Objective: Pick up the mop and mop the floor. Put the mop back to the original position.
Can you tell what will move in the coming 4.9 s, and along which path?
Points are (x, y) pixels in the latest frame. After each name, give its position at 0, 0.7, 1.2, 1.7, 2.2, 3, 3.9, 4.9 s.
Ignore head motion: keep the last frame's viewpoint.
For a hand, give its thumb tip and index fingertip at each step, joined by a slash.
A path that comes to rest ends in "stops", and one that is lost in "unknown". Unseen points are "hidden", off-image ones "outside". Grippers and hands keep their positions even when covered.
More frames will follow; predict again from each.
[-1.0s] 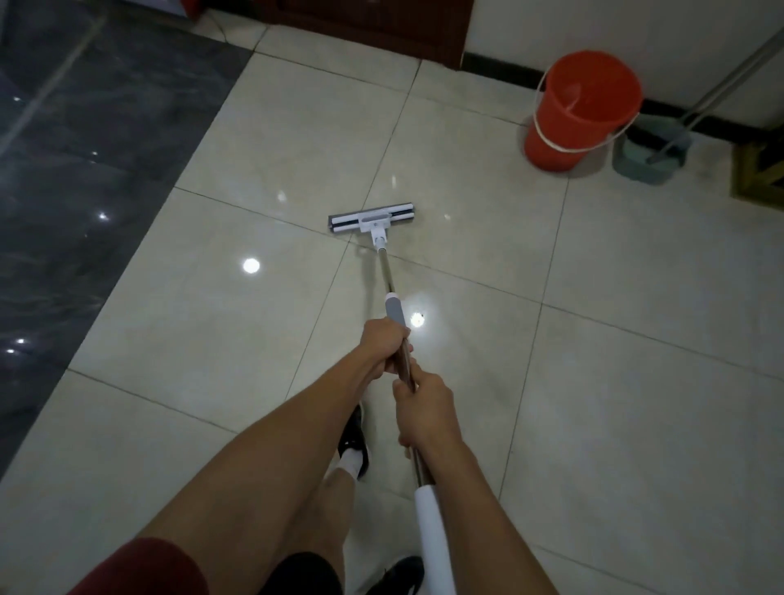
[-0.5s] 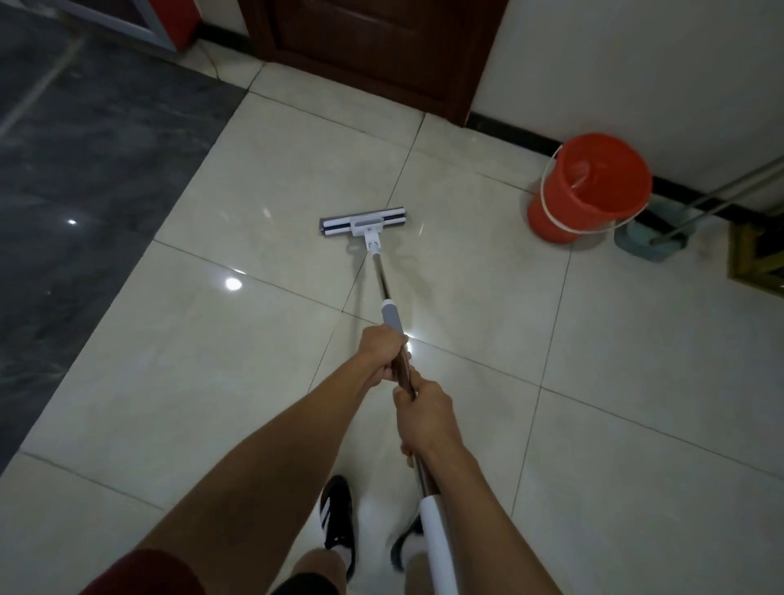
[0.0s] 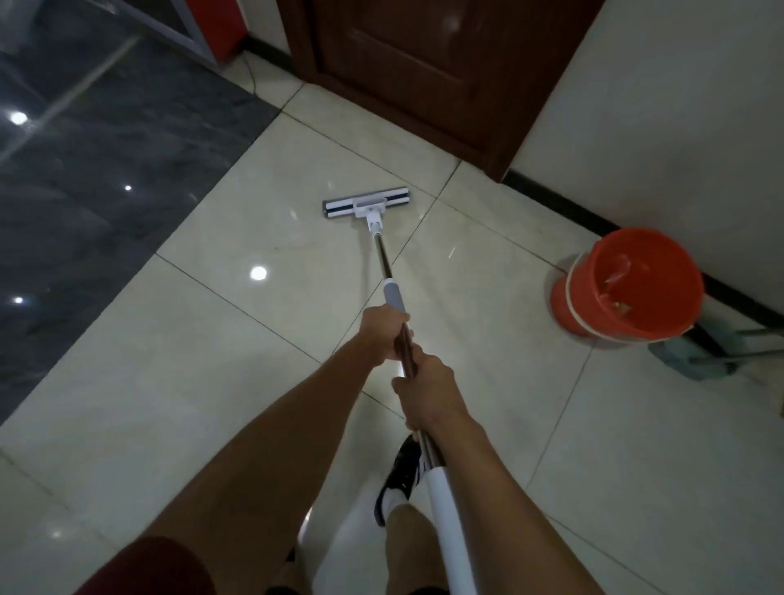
white sponge mop with metal handle: (393, 296) (287, 276) (210, 305) (310, 324) (513, 329) (607, 270) (681, 158) outside
left hand: (406, 322)/(404, 323) (315, 297)/(315, 302) (246, 324)/(248, 328) (344, 346)/(344, 351) (528, 353)/(529, 356) (563, 295)/(562, 260) (627, 190)/(618, 186) outside/(723, 5)
right hand: (399, 379)/(403, 358) (316, 366)/(307, 340) (239, 380)/(235, 361) (360, 409)/(353, 399) (597, 417)/(571, 395) (759, 298)/(725, 294) outside outside

